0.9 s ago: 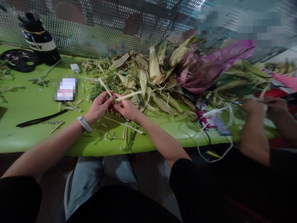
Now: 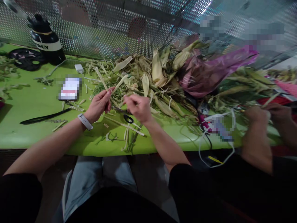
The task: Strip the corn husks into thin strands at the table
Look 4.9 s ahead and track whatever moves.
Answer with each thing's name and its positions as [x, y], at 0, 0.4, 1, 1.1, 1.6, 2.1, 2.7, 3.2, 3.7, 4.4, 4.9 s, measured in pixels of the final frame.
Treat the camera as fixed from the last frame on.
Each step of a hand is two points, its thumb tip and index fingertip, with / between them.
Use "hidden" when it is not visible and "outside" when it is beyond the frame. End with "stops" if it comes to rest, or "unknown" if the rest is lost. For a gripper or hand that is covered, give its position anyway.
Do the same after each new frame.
knotted pale corn husk strips: [110, 92] [115, 97] [115, 95] [115, 95] [115, 97] [115, 94] [112, 90] [112, 92] [112, 93] [116, 97] [113, 96]
left hand: [113, 91]/[117, 89] [115, 95]/[121, 93] [115, 94]/[119, 92] [115, 94]/[120, 91] [116, 96]/[122, 93] [118, 96]/[118, 94] [113, 92]/[114, 91] [113, 94]/[113, 91] [114, 95]/[114, 94] [119, 102]/[118, 101] [116, 99]/[113, 93]
right hand: [124, 97]/[127, 105] [117, 104]/[117, 102] [120, 97]/[122, 104] [117, 101]/[122, 108] [114, 102]/[114, 109] [119, 99]/[119, 103] [118, 105]/[118, 109] [107, 114]/[110, 110] [121, 98]/[120, 100] [123, 95]/[125, 98] [119, 99]/[124, 91]

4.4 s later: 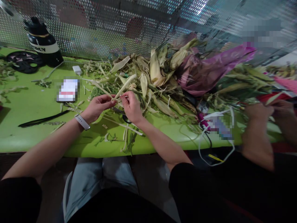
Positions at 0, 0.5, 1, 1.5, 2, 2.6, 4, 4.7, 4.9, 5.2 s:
knotted pale corn husk strips: [114, 98] [111, 97] [113, 99] [116, 99] [107, 94] [115, 98] [108, 94] [113, 99] stops
left hand: [117, 103]/[116, 102] [114, 100]/[110, 94] [113, 104]/[113, 103] [116, 103]/[117, 99] [110, 96]/[105, 92] [115, 103]/[114, 102] [110, 96]/[104, 93] [114, 103]/[109, 98] [114, 103]/[110, 99] [114, 105]/[112, 99]
right hand: [121, 96]/[123, 99] [117, 100]/[121, 91] [117, 102]/[115, 105] [118, 99]/[120, 101] [114, 105]/[118, 90] [121, 97]/[121, 98] [118, 103]/[114, 92] [114, 106]/[117, 106] [115, 106]/[117, 106] [115, 104]/[118, 104]

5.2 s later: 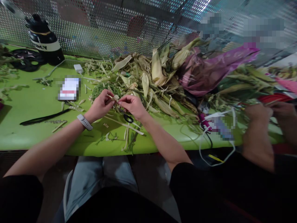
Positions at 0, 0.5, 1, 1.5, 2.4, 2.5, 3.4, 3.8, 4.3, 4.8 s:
knotted pale corn husk strips: [116, 98] [116, 98] [118, 101] [121, 104] [120, 105] [120, 103] [114, 96] [111, 93] [114, 95] [113, 97]
left hand: [116, 104]/[113, 98] [117, 105]/[113, 98] [118, 109]/[118, 105] [120, 108]/[117, 112] [124, 109]/[121, 114] [123, 107]/[118, 112] [118, 98]/[116, 103] [116, 96]/[114, 96] [118, 98]/[117, 99] [118, 97]/[120, 98]
right hand: [117, 103]/[119, 104] [118, 100]/[122, 97] [118, 99]/[121, 99] [118, 100]/[120, 100] [121, 97]/[125, 103] [121, 99]/[127, 104] [121, 98]/[126, 103] [121, 101]/[124, 107] [111, 107]/[114, 111] [113, 117]/[115, 119]

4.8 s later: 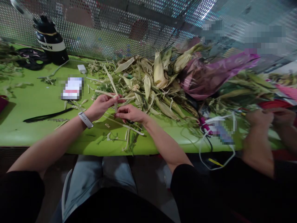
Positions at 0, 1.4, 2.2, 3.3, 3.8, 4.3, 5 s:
knotted pale corn husk strips: [116, 97] [119, 102] [117, 103] [124, 112] [122, 107] [122, 106] [125, 107]
left hand: [121, 97]/[122, 98] [124, 106]/[123, 106] [122, 107]/[119, 109] [129, 115]/[121, 123] [126, 106]/[124, 111] [127, 108]/[121, 113] [129, 113]/[123, 118]
right hand: [115, 117]/[117, 119] [120, 105]/[124, 113] [126, 105]/[127, 107] [120, 99]/[118, 102] [129, 92]/[130, 98] [125, 98]/[125, 92] [123, 101]/[124, 101]

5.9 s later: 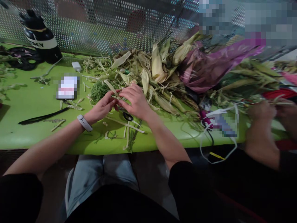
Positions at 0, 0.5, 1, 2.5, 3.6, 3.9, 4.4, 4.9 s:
knotted pale corn husk strips: [117, 96] [118, 98] [115, 97] [109, 90] [112, 90] [112, 89] [109, 90] [108, 93]
left hand: [120, 101]/[122, 93] [118, 104]/[120, 99] [115, 97]/[116, 100] [112, 91]/[113, 92] [110, 91]/[111, 90] [111, 92]/[111, 92] [109, 90]/[110, 92] [111, 95]/[110, 93]
right hand: [119, 101]/[117, 97] [119, 100]/[117, 98] [125, 94]/[123, 87] [110, 107]/[113, 109] [121, 95]/[122, 99] [122, 95]/[120, 97] [114, 101]/[117, 99] [117, 99]/[117, 100]

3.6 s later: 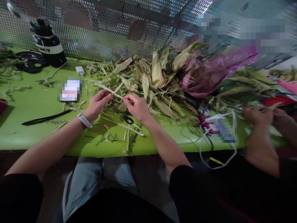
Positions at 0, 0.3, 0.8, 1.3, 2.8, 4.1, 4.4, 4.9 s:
knotted pale corn husk strips: [114, 94] [114, 93] [111, 94] [110, 96] [116, 99] [118, 99] [117, 99] [115, 99]
left hand: [113, 95]/[113, 93] [113, 96]/[113, 96] [111, 94]/[112, 95] [113, 98]/[112, 97] [115, 105]/[116, 102] [117, 104]/[120, 101] [120, 104]/[117, 102] [119, 102]/[117, 102]
right hand: [123, 99]/[123, 102] [123, 99]/[122, 100] [116, 105]/[119, 103] [118, 102]/[119, 104] [118, 101]/[119, 102] [123, 97]/[124, 98] [122, 98]/[124, 97] [120, 102]/[120, 101]

